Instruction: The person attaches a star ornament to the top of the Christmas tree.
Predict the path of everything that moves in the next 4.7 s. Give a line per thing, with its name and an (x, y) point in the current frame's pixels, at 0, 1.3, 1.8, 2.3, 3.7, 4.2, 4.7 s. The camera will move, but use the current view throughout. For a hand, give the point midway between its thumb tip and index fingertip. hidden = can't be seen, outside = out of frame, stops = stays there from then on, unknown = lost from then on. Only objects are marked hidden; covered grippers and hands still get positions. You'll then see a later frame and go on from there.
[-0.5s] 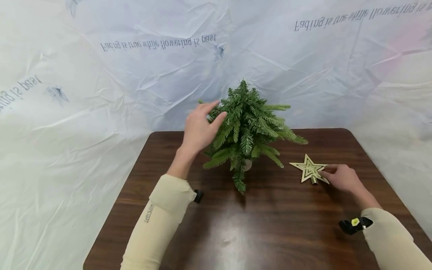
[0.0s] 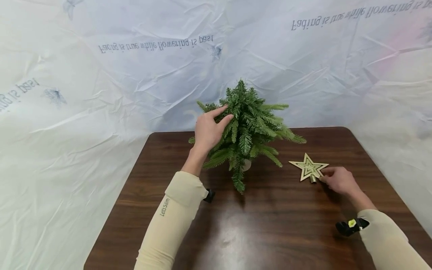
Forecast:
gold star tree topper: (310, 168) (312, 151) (314, 136) (317, 117) (296, 68) (279, 60) (271, 58)
right hand: (326, 176) (326, 161) (328, 145) (333, 127) (311, 79) (294, 71) (287, 69)

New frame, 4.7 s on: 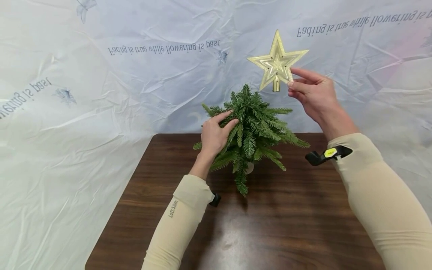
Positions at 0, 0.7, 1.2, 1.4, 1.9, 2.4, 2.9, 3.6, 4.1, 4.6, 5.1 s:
gold star tree topper: (277, 64) (266, 62) (254, 57) (250, 55) (246, 60) (247, 64) (246, 66) (246, 72) stops
right hand: (292, 74) (281, 72) (268, 67) (263, 66) (258, 70) (259, 74) (258, 76) (260, 83) stops

